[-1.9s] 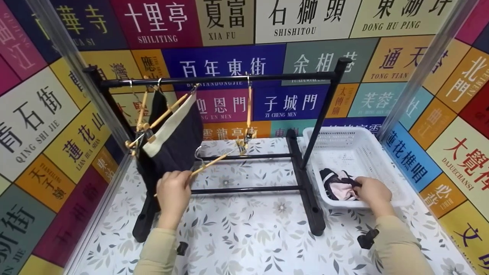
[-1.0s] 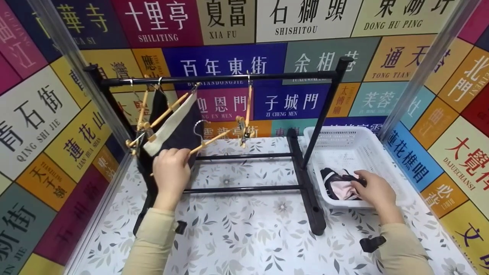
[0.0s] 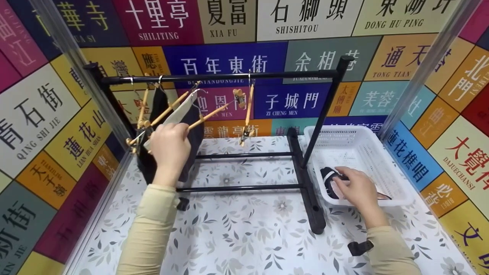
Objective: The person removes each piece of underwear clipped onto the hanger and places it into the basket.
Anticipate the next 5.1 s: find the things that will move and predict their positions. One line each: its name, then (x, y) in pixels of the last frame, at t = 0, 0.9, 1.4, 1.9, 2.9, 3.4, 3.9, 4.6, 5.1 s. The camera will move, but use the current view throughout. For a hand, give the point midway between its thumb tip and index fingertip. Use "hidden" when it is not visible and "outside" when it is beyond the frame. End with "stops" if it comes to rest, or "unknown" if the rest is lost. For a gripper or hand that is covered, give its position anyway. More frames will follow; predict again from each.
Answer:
wooden clip hanger: (200, 121) (202, 105) (204, 104) (207, 108) stops
navy underwear with cream waistband: (188, 128) (188, 128) (188, 128) (188, 128) (188, 128) (188, 128) (188, 128) (181, 146) (179, 146)
left hand: (191, 127) (192, 112) (195, 111) (200, 116) (200, 104) (180, 99) (172, 104) (166, 116) (162, 118)
right hand: (339, 169) (317, 173) (304, 176) (298, 177) (284, 175) (278, 182) (272, 188) (265, 191) (263, 188)

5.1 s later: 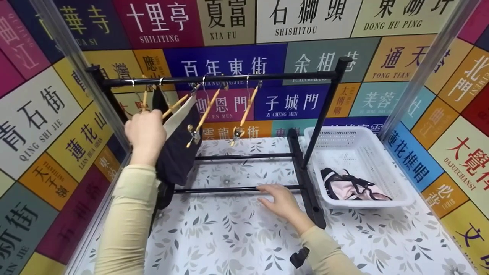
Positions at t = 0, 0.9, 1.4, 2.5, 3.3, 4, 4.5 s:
wooden clip hanger: (170, 111) (166, 106) (176, 125) (200, 147) (231, 169) (245, 184) (250, 186)
navy underwear with cream waistband: (178, 147) (179, 141) (187, 157) (203, 170) (228, 187) (242, 196) (246, 198)
left hand: (162, 119) (161, 116) (169, 133) (189, 153) (218, 175) (232, 186) (235, 187)
right hand: (263, 189) (265, 178) (267, 169) (274, 170) (277, 161) (286, 171) (295, 173)

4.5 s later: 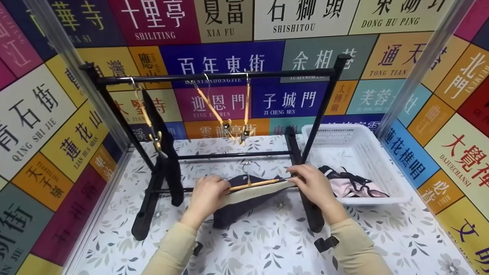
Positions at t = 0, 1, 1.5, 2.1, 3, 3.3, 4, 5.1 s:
navy underwear with cream waistband: (244, 197) (251, 198) (252, 200) (251, 200) (254, 200) stops
left hand: (233, 186) (240, 183) (241, 184) (240, 184) (240, 182) (241, 183) stops
right hand: (293, 171) (302, 178) (302, 181) (301, 179) (301, 175) (299, 175) (283, 180) (281, 181)

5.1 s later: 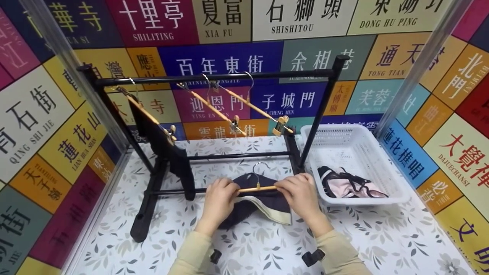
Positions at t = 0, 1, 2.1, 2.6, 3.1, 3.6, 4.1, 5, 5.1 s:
left hand: (243, 186) (238, 185) (236, 186) (237, 182) (238, 183) (242, 183) (253, 188) (248, 192) (248, 191)

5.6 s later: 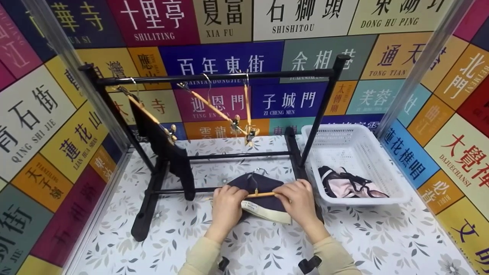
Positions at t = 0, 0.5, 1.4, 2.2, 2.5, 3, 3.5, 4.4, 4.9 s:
wooden clip hanger: (256, 195) (253, 193) (237, 190) (218, 192) (214, 195) stops
left hand: (247, 192) (244, 191) (229, 189) (211, 193) (208, 197) stops
right hand: (279, 189) (277, 187) (272, 195) (270, 199) (268, 200) (268, 200) (269, 200) (276, 197) (286, 180)

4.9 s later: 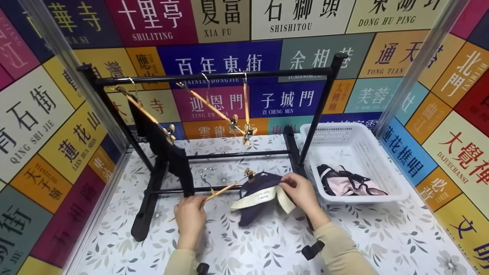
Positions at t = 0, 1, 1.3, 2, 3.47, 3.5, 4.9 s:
wooden clip hanger: (213, 196) (216, 196) (216, 196) (212, 188) (189, 193) (190, 193) (170, 162)
navy underwear with cream waistband: (261, 196) (339, 156) (347, 156) (340, 170) (338, 169) (338, 169) (351, 168)
left hand: (210, 196) (211, 197) (212, 196) (208, 190) (187, 196) (187, 196) (166, 166)
right hand: (286, 178) (362, 129) (377, 129) (362, 148) (357, 151) (357, 151) (327, 158)

